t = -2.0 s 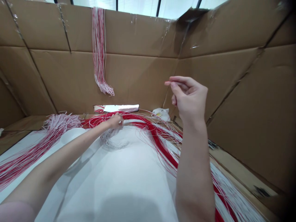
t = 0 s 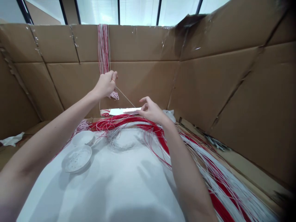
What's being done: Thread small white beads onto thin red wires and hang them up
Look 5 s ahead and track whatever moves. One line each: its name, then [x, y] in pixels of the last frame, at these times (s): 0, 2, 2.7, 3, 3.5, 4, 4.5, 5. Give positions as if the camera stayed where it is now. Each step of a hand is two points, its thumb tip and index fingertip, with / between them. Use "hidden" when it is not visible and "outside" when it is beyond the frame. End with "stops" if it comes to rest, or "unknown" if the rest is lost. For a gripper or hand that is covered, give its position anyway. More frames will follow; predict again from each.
thin red wire: [125, 97] [108, 102] [78, 102] [88, 66] [119, 59] [99, 127] [108, 159] [105, 159]
left hand: [116, 73]/[119, 80] [61, 90]/[60, 95] [56, 93]/[47, 97] unknown

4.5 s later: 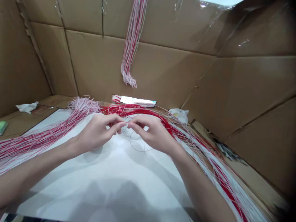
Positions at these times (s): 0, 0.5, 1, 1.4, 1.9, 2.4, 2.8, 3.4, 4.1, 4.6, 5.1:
thin red wire: [134, 147] [133, 146] [133, 149] [131, 149] [130, 159] [129, 160] [129, 160] [128, 150] [127, 149] stops
left hand: [124, 124]/[123, 129] [122, 127]/[124, 125] [120, 133]/[129, 134] [120, 133]/[125, 136] [119, 130]/[122, 133] [119, 132]/[123, 135] [120, 136]/[124, 138] [92, 140]/[95, 138] [93, 133]/[92, 138] [112, 147]/[110, 153] [108, 137]/[111, 139]
right hand: [131, 123]/[130, 131] [140, 131]/[138, 136] [134, 135]/[131, 134] [133, 136]/[132, 139] unknown

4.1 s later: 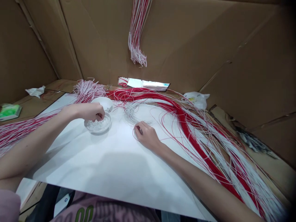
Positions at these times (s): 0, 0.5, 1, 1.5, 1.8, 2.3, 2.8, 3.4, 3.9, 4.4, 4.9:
left hand: [99, 118]/[98, 122] [118, 132]/[116, 137] [114, 122]/[117, 124] [100, 121]/[99, 125] [98, 121]/[97, 124] [117, 135]/[114, 141] [119, 136]/[119, 139] [103, 123]/[101, 126] [115, 132]/[112, 137] [117, 134]/[116, 138] [103, 125]/[101, 127]

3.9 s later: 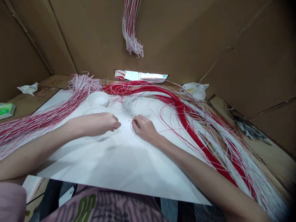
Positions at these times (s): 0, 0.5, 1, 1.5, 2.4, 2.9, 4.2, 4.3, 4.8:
left hand: [112, 126]/[109, 131] [114, 128]/[113, 132] [100, 120]/[98, 122] unknown

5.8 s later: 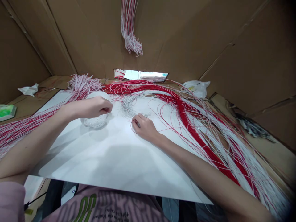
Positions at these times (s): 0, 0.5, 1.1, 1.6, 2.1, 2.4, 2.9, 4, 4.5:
left hand: [106, 112]/[107, 116] [118, 124]/[116, 128] [100, 116]/[101, 117] [97, 115]/[96, 119] [117, 119]/[115, 124] [117, 124]/[115, 128] [97, 119]/[98, 118] [118, 125]/[120, 129] [121, 131]/[125, 125]

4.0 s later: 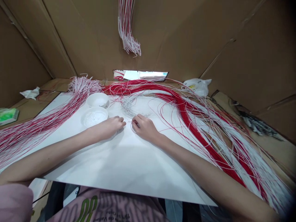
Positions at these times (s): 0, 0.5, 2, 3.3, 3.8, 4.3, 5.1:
thin red wire: [131, 126] [132, 126] [140, 121] [140, 120] [140, 119] [139, 120] [137, 121]
left hand: [118, 126]/[120, 130] [121, 132]/[124, 125] [123, 135]/[126, 132] [126, 135]/[128, 136] [125, 135]/[127, 134] [124, 135]/[126, 137] [126, 138]/[126, 136]
right hand: [134, 122]/[133, 123] [134, 122]/[132, 123] [133, 135]/[133, 138] [134, 134]/[134, 135] [134, 133]/[134, 135] [133, 134]/[133, 136] [131, 139]/[128, 139]

